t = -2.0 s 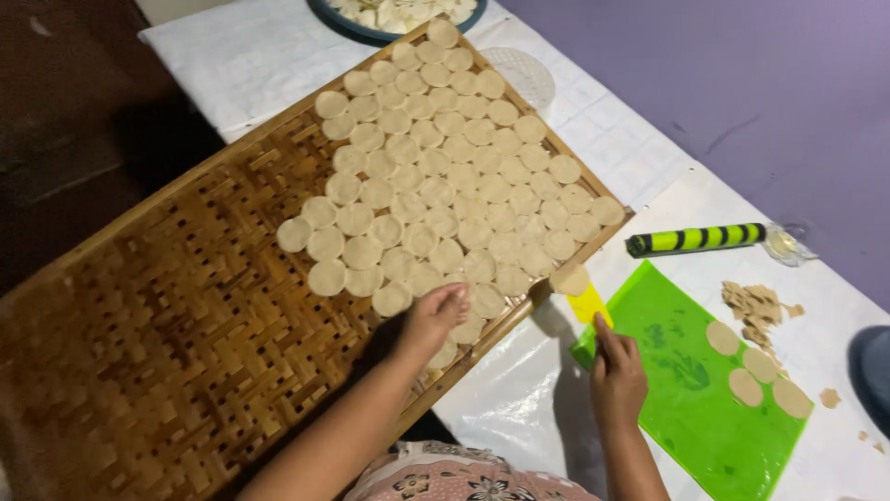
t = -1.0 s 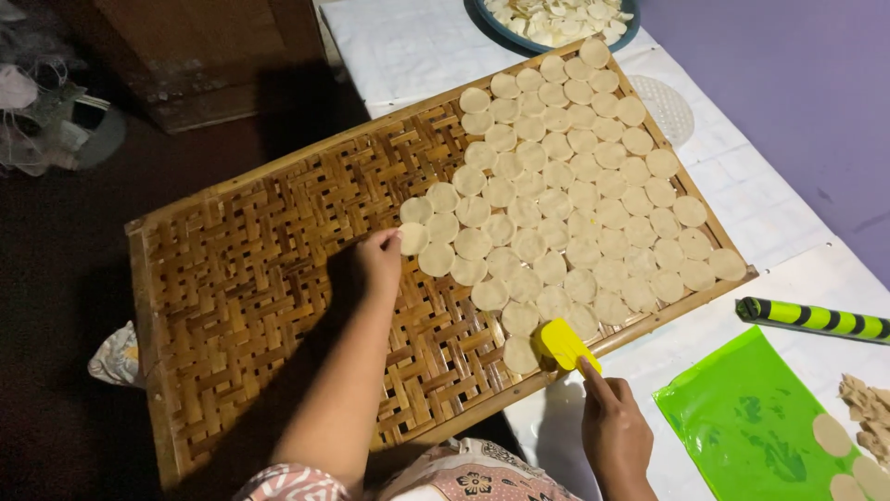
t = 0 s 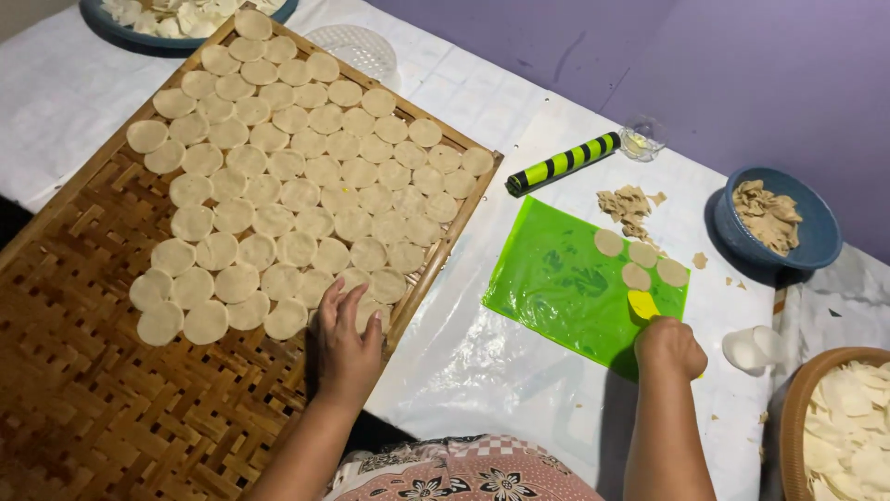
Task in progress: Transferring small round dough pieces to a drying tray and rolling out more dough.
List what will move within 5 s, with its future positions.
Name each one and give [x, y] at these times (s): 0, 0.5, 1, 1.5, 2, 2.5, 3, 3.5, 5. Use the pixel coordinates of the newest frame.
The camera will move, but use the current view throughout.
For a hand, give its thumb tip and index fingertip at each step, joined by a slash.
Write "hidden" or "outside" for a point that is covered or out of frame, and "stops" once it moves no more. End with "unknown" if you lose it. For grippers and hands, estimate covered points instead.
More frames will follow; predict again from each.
yellow plastic spatula: [648, 310] [575, 288] [385, 308] [376, 317] [405, 310] [601, 295] [685, 305] [602, 282] [417, 301]
round dough piece: [636, 276] [551, 263] [341, 306] [187, 246] [161, 237] [151, 232] stops
round dough piece: [673, 271] [673, 271] [673, 271] [673, 271] [673, 271] [673, 271] [673, 271] [583, 251] [144, 278]
left hand: [378, 316]/[366, 287] [405, 317]/[408, 302] [332, 311]/[336, 302] [177, 247]/[175, 237] [143, 242]/[141, 226] [244, 257]/[202, 230] [342, 286]/[327, 253] [408, 289]/[407, 273] [117, 282]/[104, 264]
right hand: [659, 325]/[659, 326] [582, 328]/[578, 296] [416, 334]/[394, 312] [409, 339]/[387, 320] [434, 335]/[416, 316] [606, 331]/[604, 305] [690, 334]/[693, 337] [607, 325]/[605, 288] [448, 327]/[428, 306]

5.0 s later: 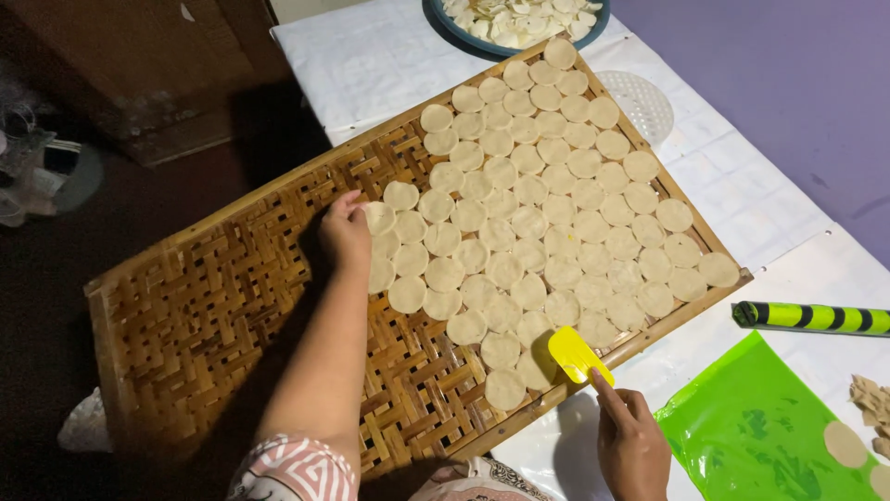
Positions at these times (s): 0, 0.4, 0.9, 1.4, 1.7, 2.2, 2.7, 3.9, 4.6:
yellow plastic spatula: [584, 363] [713, 402] outside [847, 482] [677, 400] [567, 346] [554, 352] [818, 470] [708, 396]
round dough piece: [882, 483] [882, 483] [882, 483] [853, 444] [656, 357] [487, 297] [389, 185] [380, 174] [380, 174]
round dough piece: [844, 444] [844, 444] [844, 444] [844, 444] [844, 444] [844, 444] [844, 444] [844, 444] [699, 358]
left hand: [357, 213]/[356, 194] [470, 260]/[472, 226] [592, 366]/[612, 335] [598, 369]/[610, 344] [605, 351]/[613, 367] [499, 303]/[499, 286] [380, 188]/[380, 179] [546, 327]/[549, 287] [578, 353]/[586, 345]
right hand: [604, 409]/[594, 376] [712, 458]/[718, 419] outside outside/[845, 494] [677, 443]/[681, 407] [585, 386]/[577, 360] [579, 392]/[566, 364] [832, 499]/[820, 492] [712, 449]/[713, 408]

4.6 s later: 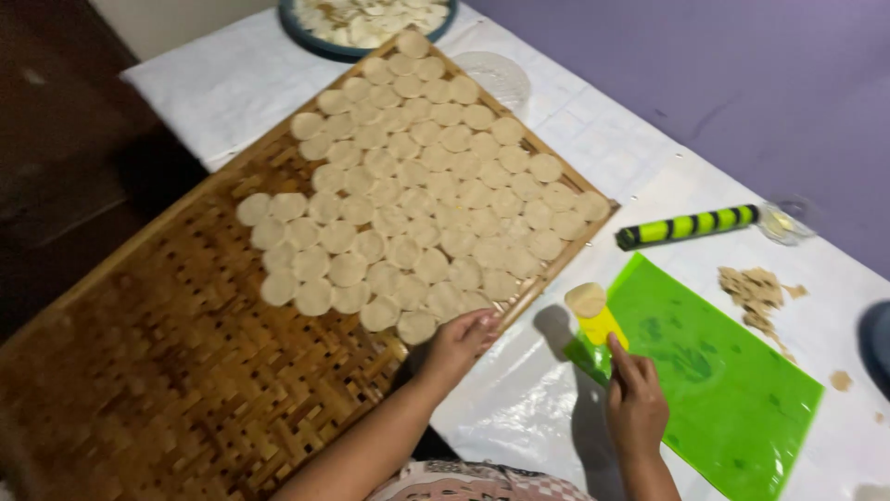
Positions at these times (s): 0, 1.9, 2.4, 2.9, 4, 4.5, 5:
yellow plastic spatula: [605, 331] hidden hidden [558, 341] [511, 340] [627, 428] outside
woven bamboo drying tray: [285, 289] [337, 288] [319, 286] [315, 292] [293, 286] [389, 222] [389, 222]
round dough piece: [585, 299] [319, 188] stops
left hand: [485, 324]/[494, 314] [247, 164]/[226, 157] [222, 155]/[220, 163] [227, 159]/[228, 148] [274, 196]/[251, 166] [508, 442]/[511, 396] [581, 439]/[588, 392]

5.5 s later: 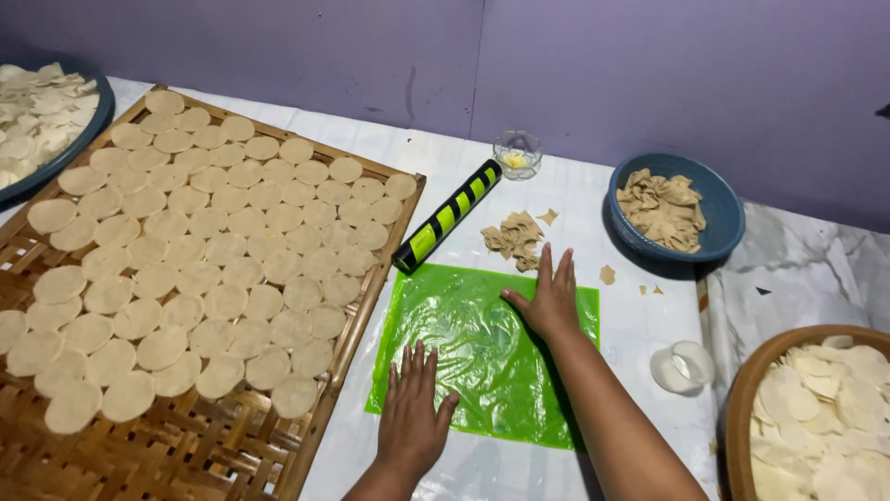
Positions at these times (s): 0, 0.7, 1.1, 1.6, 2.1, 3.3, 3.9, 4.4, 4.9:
green and black striped rolling pin: [448, 216] [448, 216] [464, 215] [496, 323] [496, 312] [494, 332] [575, 295] [489, 334] [495, 311]
clump of dough scraps: [513, 239] [516, 270] [503, 313] [498, 314] [498, 314] [498, 314] [498, 336] [493, 329] [493, 329]
left hand: [453, 392]/[428, 352] [433, 254]/[415, 219] [435, 253]/[425, 223] [460, 315]/[473, 292] [462, 276]/[462, 254] [464, 321]/[463, 294] [492, 312]/[497, 300] [452, 306]/[457, 277] [464, 257]/[457, 234]
right hand: [503, 293]/[548, 244] [493, 271]/[519, 274] [514, 316]/[528, 303] [529, 306]/[547, 315] [530, 272]/[545, 249] [517, 357]/[539, 321] [574, 349]/[602, 331] [521, 364]/[523, 322] [523, 267]/[540, 252]

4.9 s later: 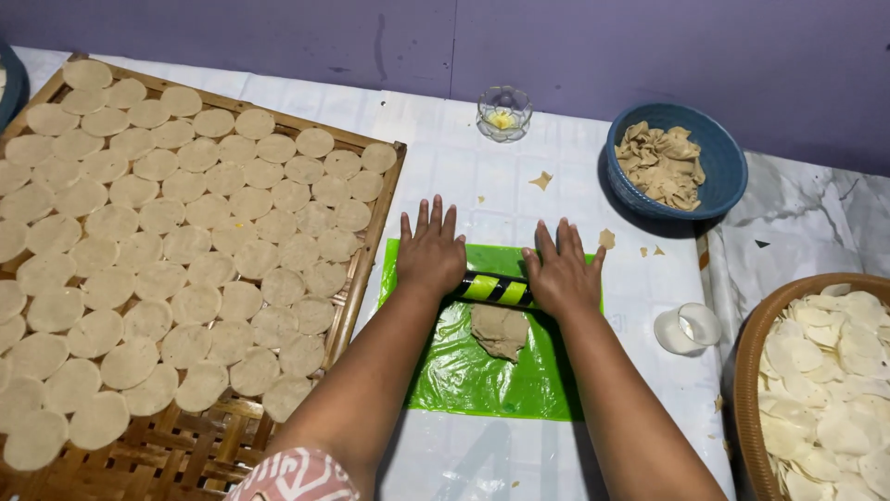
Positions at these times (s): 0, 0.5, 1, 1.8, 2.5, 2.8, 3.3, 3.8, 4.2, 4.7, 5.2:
green and black striped rolling pin: [495, 289] [492, 323] [498, 280] [489, 344] [497, 309] [494, 336] [493, 307] [493, 302] [476, 341] [490, 362] [502, 326]
left hand: [462, 237]/[453, 211] [456, 315]/[447, 279] [468, 229]/[455, 203] [453, 351]/[462, 311] [462, 264]/[455, 233] [459, 327]/[451, 294] [462, 269]/[455, 243] [460, 262]/[454, 230] [437, 352]/[438, 311] [441, 361]/[454, 332] [472, 289]/[464, 264]
right hand: [526, 245]/[542, 226] [523, 324]/[556, 291] [524, 231]/[544, 206] [519, 365]/[543, 314] [527, 269]/[551, 245] [527, 332]/[556, 302] [523, 276]/[541, 250] [523, 263]/[545, 237] [505, 352]/[524, 311] [531, 384]/[539, 337] [532, 291]/[547, 267]

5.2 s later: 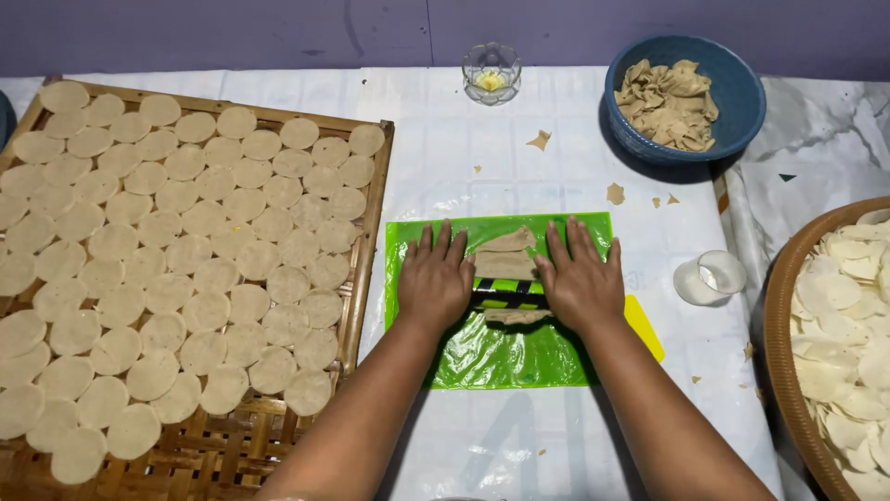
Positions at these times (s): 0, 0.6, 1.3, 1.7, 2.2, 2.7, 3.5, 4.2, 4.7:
green and black striped rolling pin: [508, 294] [501, 334] [498, 257] [500, 272] [501, 249] [500, 214] [515, 292] [511, 321] [516, 355]
left hand: [473, 259]/[462, 234] [436, 338]/[452, 306] [463, 206]/[449, 180] [464, 241]/[449, 204] [466, 239]/[453, 210] [481, 203]/[462, 197] [491, 217]/[467, 198] [474, 296]/[469, 261] [480, 375]/[475, 331]
right hand: [535, 255]/[550, 228] [554, 352]/[549, 307] [525, 203]/[541, 176] [544, 244]/[552, 218] [515, 255]/[538, 220] [517, 184]/[535, 194] [557, 212]/[571, 195] [537, 282]/[548, 253] [543, 358]/[567, 312]

